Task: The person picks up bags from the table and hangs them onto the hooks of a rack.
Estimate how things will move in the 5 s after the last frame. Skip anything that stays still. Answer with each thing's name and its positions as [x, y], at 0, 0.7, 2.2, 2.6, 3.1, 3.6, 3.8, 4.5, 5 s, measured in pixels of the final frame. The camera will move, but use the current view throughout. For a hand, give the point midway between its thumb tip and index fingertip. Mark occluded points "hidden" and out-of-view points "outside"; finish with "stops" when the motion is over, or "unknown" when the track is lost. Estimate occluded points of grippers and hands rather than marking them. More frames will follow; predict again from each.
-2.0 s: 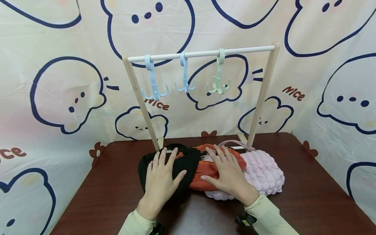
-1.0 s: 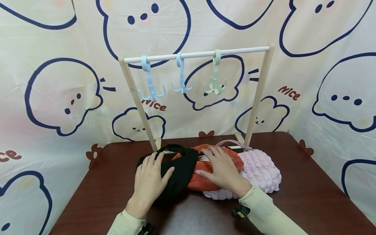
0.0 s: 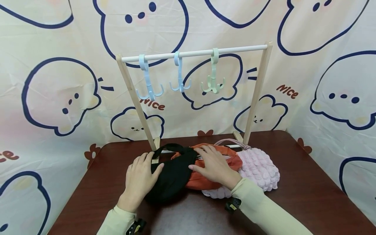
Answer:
left hand: [154, 158] [152, 157] [147, 154] stops
right hand: [188, 157] [185, 155] [181, 151] stops

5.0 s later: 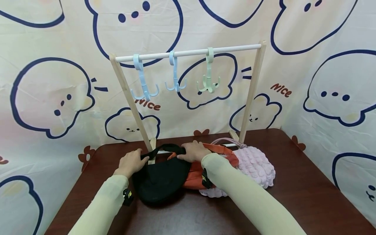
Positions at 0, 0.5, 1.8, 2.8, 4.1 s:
black crescent shoulder bag: [162, 180] [162, 180] [162, 184] [161, 185] [160, 188]

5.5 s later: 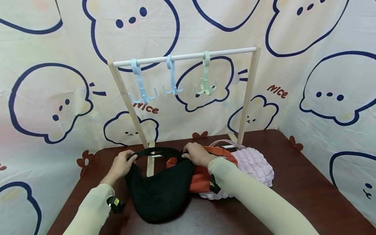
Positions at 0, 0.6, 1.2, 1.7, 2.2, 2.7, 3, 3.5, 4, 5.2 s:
left hand: [133, 157] [132, 156] [131, 157] [130, 156] [130, 154] [130, 153] [130, 153] [129, 152] [128, 150] [121, 147]

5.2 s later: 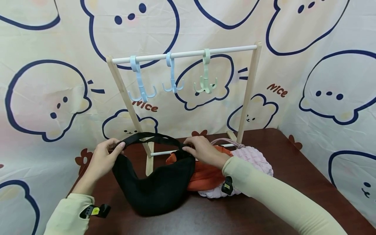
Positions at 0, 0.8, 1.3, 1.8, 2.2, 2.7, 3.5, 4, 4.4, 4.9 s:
black crescent shoulder bag: [156, 189] [154, 186] [153, 184] [153, 182] [153, 180] [152, 179] [152, 175] [152, 173] stops
left hand: [120, 145] [117, 144] [116, 143] [116, 141] [115, 139] [115, 138] [112, 136] stops
right hand: [179, 148] [176, 145] [175, 144] [175, 142] [175, 140] [175, 138] [176, 134] [176, 132] [177, 131] [178, 129]

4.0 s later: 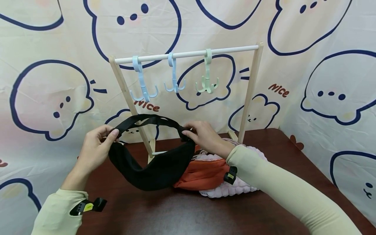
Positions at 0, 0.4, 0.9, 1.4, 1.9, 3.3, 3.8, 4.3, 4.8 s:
black crescent shoulder bag: [153, 172] [153, 172] [154, 170] [154, 168] [155, 166] [153, 162] [152, 159] [151, 157] [150, 156]
left hand: [114, 133] [114, 133] [114, 133] [115, 131] [114, 130] [111, 122] [109, 117] [107, 114] [108, 110]
right hand: [178, 132] [179, 130] [180, 129] [181, 127] [182, 123] [181, 115] [180, 112] [179, 109] [179, 106]

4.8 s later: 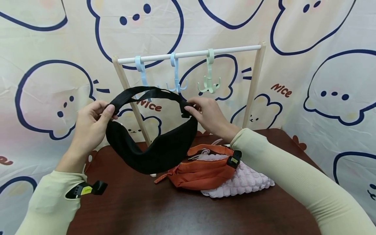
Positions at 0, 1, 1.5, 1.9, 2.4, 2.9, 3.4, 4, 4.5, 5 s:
black crescent shoulder bag: [153, 155] [152, 151] [151, 149] [151, 148] [152, 146] [152, 145] [154, 145] [154, 148] [155, 151] [156, 154]
left hand: [111, 110] [112, 103] [113, 102] [113, 100] [114, 99] [114, 96] [117, 99] [118, 105] [121, 108] [124, 112]
right hand: [182, 106] [178, 103] [177, 102] [176, 101] [177, 100] [177, 99] [178, 101] [178, 106] [177, 107] [177, 110]

